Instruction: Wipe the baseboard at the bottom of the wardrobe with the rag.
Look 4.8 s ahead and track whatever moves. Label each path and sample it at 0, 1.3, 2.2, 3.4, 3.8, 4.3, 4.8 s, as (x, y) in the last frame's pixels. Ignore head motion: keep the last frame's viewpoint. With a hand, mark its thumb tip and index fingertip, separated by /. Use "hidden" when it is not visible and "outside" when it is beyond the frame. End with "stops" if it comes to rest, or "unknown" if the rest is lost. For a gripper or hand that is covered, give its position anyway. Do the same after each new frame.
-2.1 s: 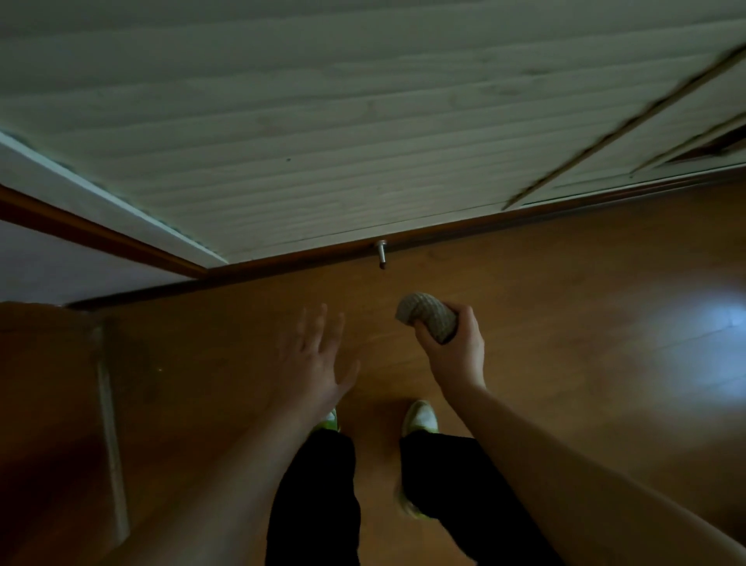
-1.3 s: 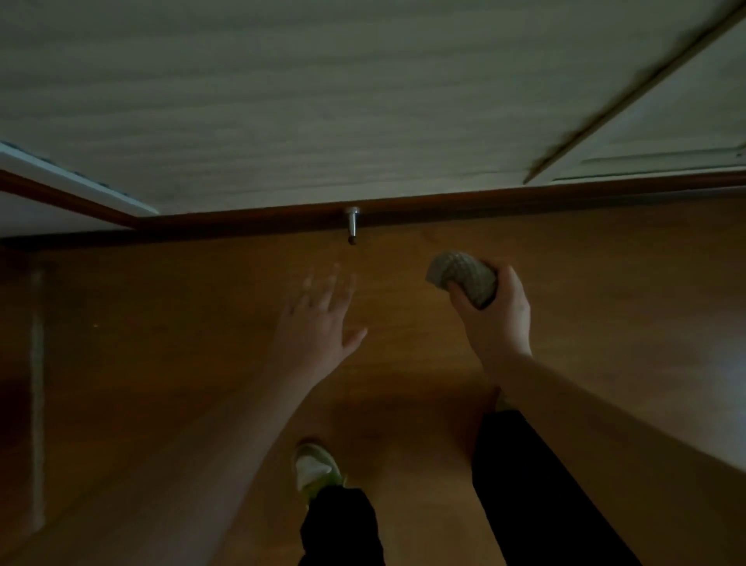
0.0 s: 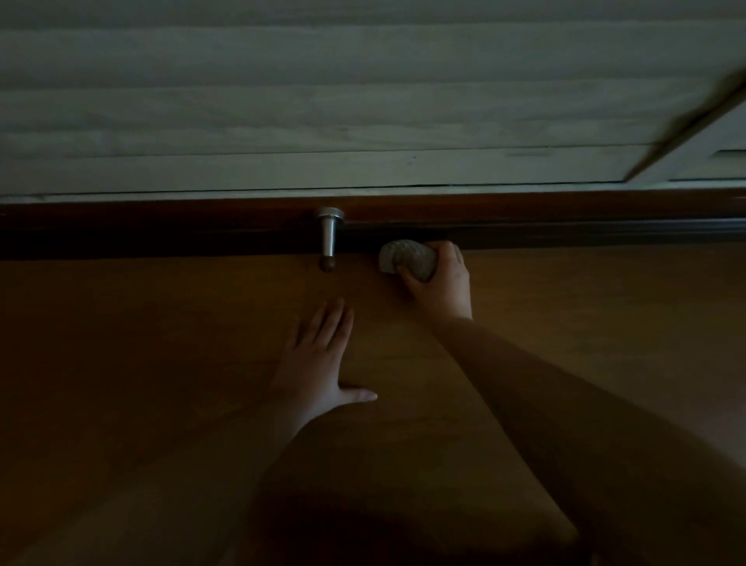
gray folded rag: (408, 258) (371, 251) (406, 251) (375, 246) (393, 232) (530, 231) (632, 229)
left hand: (378, 392)/(347, 306) (377, 392)/(349, 305) (385, 389)/(353, 309) (389, 380)/(361, 305) (386, 382)/(360, 304) (408, 378)/(390, 307) (411, 383)/(399, 307)
right hand: (401, 270)/(422, 248) (365, 260)/(390, 244) (401, 258)/(424, 242) (370, 255)/(394, 236) (388, 238)/(412, 224) (524, 239)/(550, 226) (621, 239)/(650, 227)

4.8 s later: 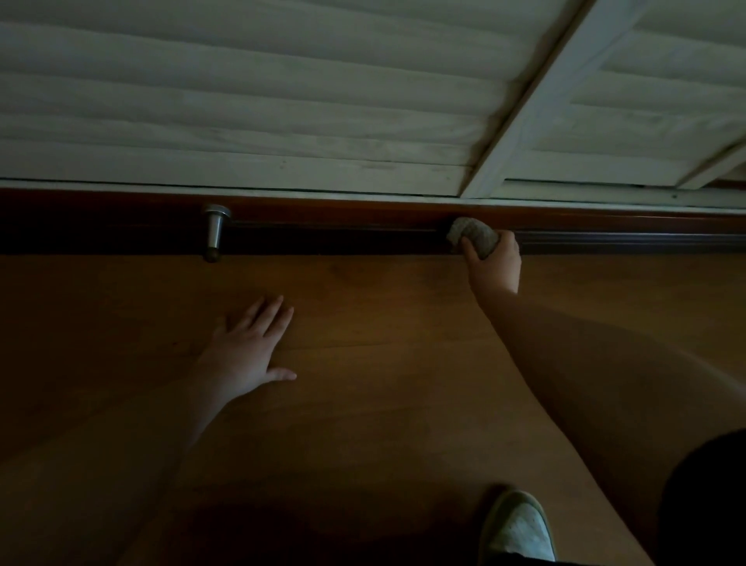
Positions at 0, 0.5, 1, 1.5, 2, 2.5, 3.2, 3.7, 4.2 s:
gray folded rag: (473, 235) (467, 263) (444, 263) (449, 265) (419, 267) (466, 259) (530, 260) (437, 244) (497, 245)
left hand: (299, 372)/(290, 303) (334, 379)/(314, 309) (344, 381)/(330, 313) (408, 359)/(394, 294) (410, 369)/(402, 301) (419, 367)/(402, 290) stops
right hand: (465, 242)/(487, 234) (455, 270)/(479, 262) (437, 271)/(457, 255) (440, 274)/(465, 262) (417, 272)/(434, 258) (463, 268)/(477, 247) (528, 270)/(549, 257) (435, 252)/(453, 233) (493, 252)/(511, 234)

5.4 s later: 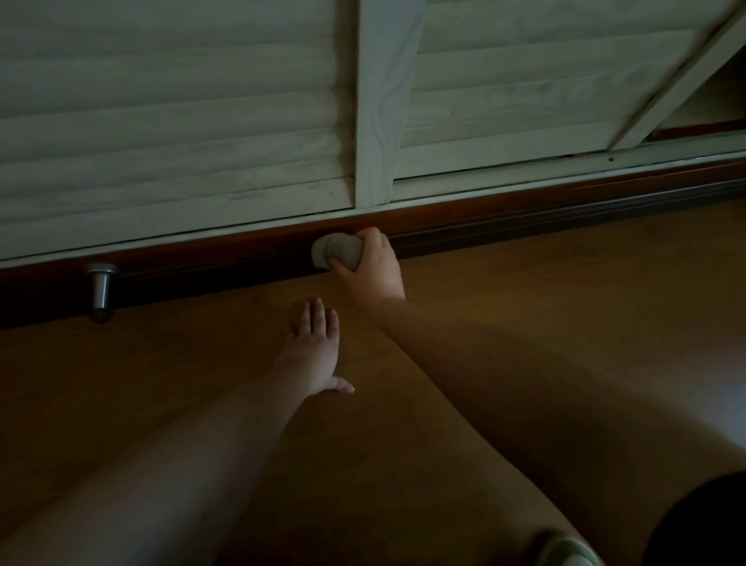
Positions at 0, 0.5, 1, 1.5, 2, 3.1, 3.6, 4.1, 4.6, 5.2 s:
gray folded rag: (337, 250) (442, 231) (503, 229) (477, 253) outside hidden outside (587, 238) (495, 259) (473, 253)
left hand: (349, 388)/(331, 308) (351, 389)/(332, 308) (353, 390)/(331, 308) (350, 358)/(344, 306) (513, 335)/(447, 239) unknown
right hand: (334, 259)/(356, 237) (437, 241)/(460, 220) (494, 237)/(522, 229) (466, 258)/(494, 258) outside unknown

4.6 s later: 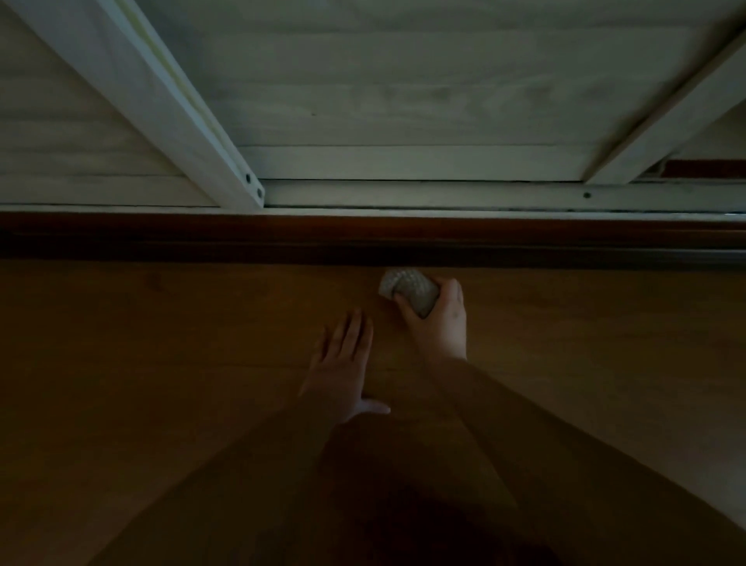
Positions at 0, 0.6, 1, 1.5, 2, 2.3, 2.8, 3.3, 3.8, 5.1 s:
gray folded rag: (410, 289) (388, 276) (388, 275) (490, 278) (519, 284) (428, 272) (384, 269) (456, 272) (567, 275) (421, 251)
left hand: (393, 406)/(366, 315) (392, 406)/(367, 316) (388, 402)/(359, 319) (423, 379)/(376, 309) (430, 371)/(384, 300) (417, 379)/(377, 312) (398, 391)/(363, 326) (415, 376)/(384, 305) (452, 358)/(415, 289) (411, 371)/(393, 309)
right hand: (399, 297)/(428, 282) (380, 282)/(406, 267) (381, 280)/(405, 267) (483, 288)/(505, 275) (511, 293)/(535, 283) (422, 281)/(442, 255) (379, 276)/(397, 258) (449, 280)/(467, 259) (558, 283)/(576, 265) (418, 260)/(437, 241)

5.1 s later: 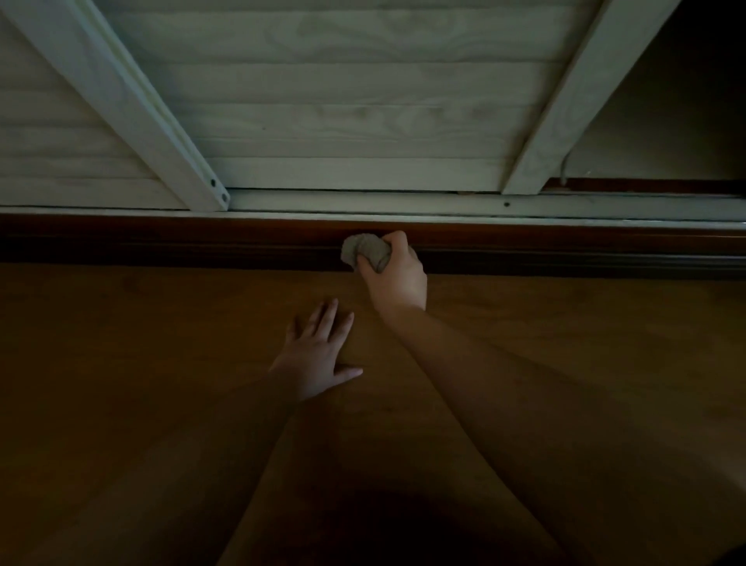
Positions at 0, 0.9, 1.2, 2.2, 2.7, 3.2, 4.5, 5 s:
gray folded rag: (366, 251) (582, 258) (596, 258) (577, 281) (646, 282) (502, 294) (673, 308) hidden
left hand: (363, 368)/(350, 311) (434, 363)/(426, 300) (434, 358)/(425, 299) (441, 371)/(431, 294) (443, 372)/(432, 295) (443, 373)/(432, 296) (494, 374)/(493, 314) unknown
right hand: (363, 258)/(381, 243) (571, 266)/(591, 250) (589, 265)/(611, 254) (570, 290)/(591, 271) (635, 294)/(669, 282) (498, 304)/(517, 283) (659, 320)/(697, 301) unknown

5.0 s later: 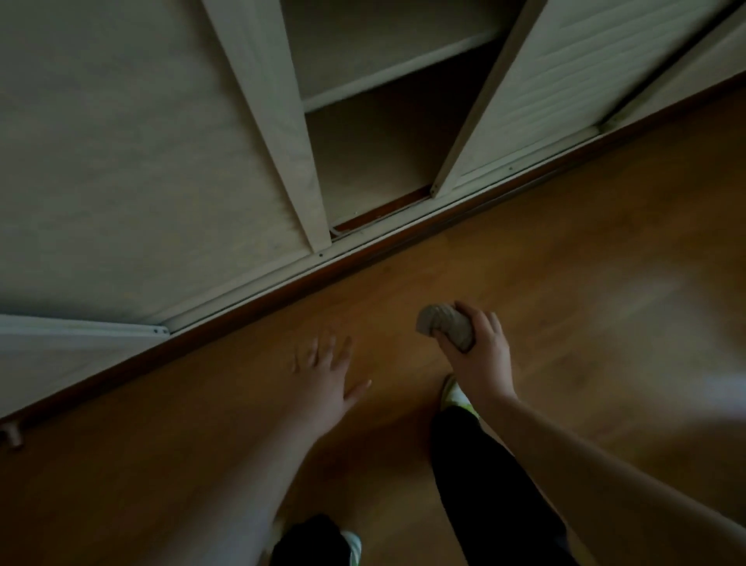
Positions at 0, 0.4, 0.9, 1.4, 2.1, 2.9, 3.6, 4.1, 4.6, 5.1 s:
gray folded rag: (446, 324) (462, 404) outside outside outside (510, 231) (421, 258) (411, 253) (477, 221) (468, 231)
left hand: (369, 376)/(349, 332) outside/(274, 422) unknown
right hand: (438, 334)/(454, 303) (443, 430)/(482, 363) outside outside outside (504, 243)/(510, 215) (419, 264)/(426, 251) (412, 257)/(415, 245) (479, 227)/(483, 215) (468, 238)/(473, 225)

